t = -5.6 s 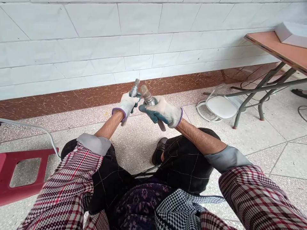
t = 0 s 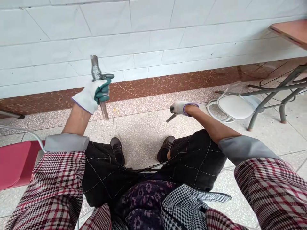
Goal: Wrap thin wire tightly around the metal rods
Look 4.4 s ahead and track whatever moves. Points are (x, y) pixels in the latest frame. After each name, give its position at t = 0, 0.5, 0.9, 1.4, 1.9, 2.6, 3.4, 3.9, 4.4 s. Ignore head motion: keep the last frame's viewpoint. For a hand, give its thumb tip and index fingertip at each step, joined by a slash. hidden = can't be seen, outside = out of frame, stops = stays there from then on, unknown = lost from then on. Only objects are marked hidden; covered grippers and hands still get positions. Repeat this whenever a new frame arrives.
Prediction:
metal rod with thick wire coil: (100, 88) (119, 87) (136, 92) (137, 103) (136, 99) (133, 100) (138, 102) (135, 98) (143, 100)
metal rod with small wire winding: (174, 116) (165, 124) (167, 119) (161, 119) (157, 118) (161, 119) (153, 132) (158, 125) (152, 131)
left hand: (109, 82)/(114, 77) (131, 79)/(135, 82) (147, 93)/(148, 91) (144, 106)/(145, 106) (144, 99)/(143, 102) (140, 99)/(140, 100) (144, 104)/(146, 102) (141, 97)/(141, 98) (148, 102)/(150, 100)
right hand: (173, 113)/(173, 113) (167, 107)/(166, 108) (146, 92)/(147, 94) (152, 100)/(150, 101) (151, 108)/(148, 110) (151, 107)/(148, 109) (156, 97)/(153, 100) (149, 107)/(148, 109) (158, 96)/(156, 99)

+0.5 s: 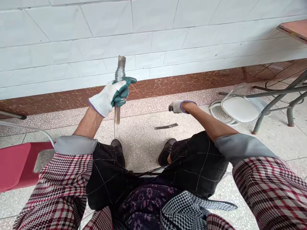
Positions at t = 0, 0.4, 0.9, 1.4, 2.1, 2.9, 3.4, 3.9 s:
metal rod with thick wire coil: (119, 89) (137, 94) (137, 105) (136, 102) (134, 102) (139, 105) (136, 101) (144, 103)
metal rod with small wire winding: (166, 127) (169, 123) (162, 123) (158, 122) (162, 122) (154, 135) (160, 129) (153, 134)
left hand: (132, 81)/(136, 84) (148, 96)/(149, 94) (145, 108)/(146, 108) (145, 102)/(144, 104) (141, 101)/(141, 102) (145, 106)/(147, 104) (142, 100)/(142, 100) (149, 105)/(151, 103)
right hand: (168, 109)/(168, 110) (148, 95)/(148, 96) (153, 103)/(152, 103) (152, 111)/(149, 112) (152, 110)/(149, 112) (158, 100)/(155, 103) (151, 109)/(150, 112) (159, 99)/(157, 101)

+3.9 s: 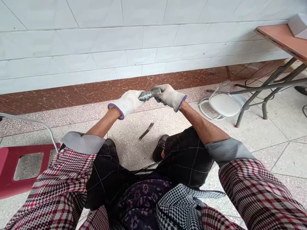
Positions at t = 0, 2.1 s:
metal rod with small wire winding: (146, 131) (153, 119)

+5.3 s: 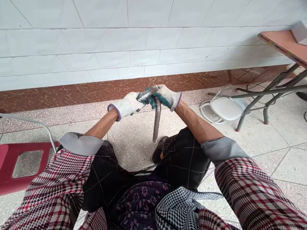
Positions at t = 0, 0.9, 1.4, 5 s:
metal rod with thick wire coil: (137, 100) (132, 86) (139, 94) (129, 102)
metal rod with small wire winding: (157, 120) (164, 122) (154, 113) (143, 123)
left hand: (143, 106)/(145, 105) (145, 87)/(145, 88) (151, 97)/(151, 97) (134, 102)/(135, 103)
right hand: (143, 91)/(147, 97) (147, 95)/(148, 98) (162, 98)/(161, 100) (150, 103)/(148, 106)

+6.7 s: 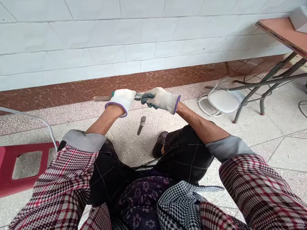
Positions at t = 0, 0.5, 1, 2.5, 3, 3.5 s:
metal rod with thick wire coil: (123, 98) (133, 92) (132, 101) hidden hidden (135, 100)
metal rod with small wire winding: (141, 125) (161, 110) (139, 133) (144, 127) (155, 112) (153, 120)
left hand: (131, 99)/(132, 100) (139, 96)/(141, 95) (137, 105)/(139, 105) unknown
right hand: (145, 102)/(142, 104) (149, 92)/(148, 95) (153, 97)/(150, 99) (154, 94)/(150, 96) (143, 102)/(143, 105) (150, 94)/(149, 95)

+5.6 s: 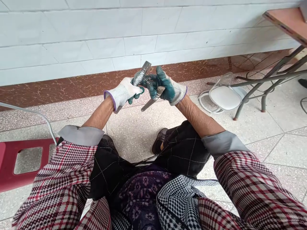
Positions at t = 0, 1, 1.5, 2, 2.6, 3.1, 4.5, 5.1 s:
metal rod with thick wire coil: (132, 86) hidden hidden (114, 83) (124, 93) (122, 100) (88, 86) (118, 95)
metal rod with small wire winding: (153, 99) (239, 85) (199, 105) (170, 119) stops
right hand: (154, 63)/(143, 82) (236, 69)/(245, 78) unknown

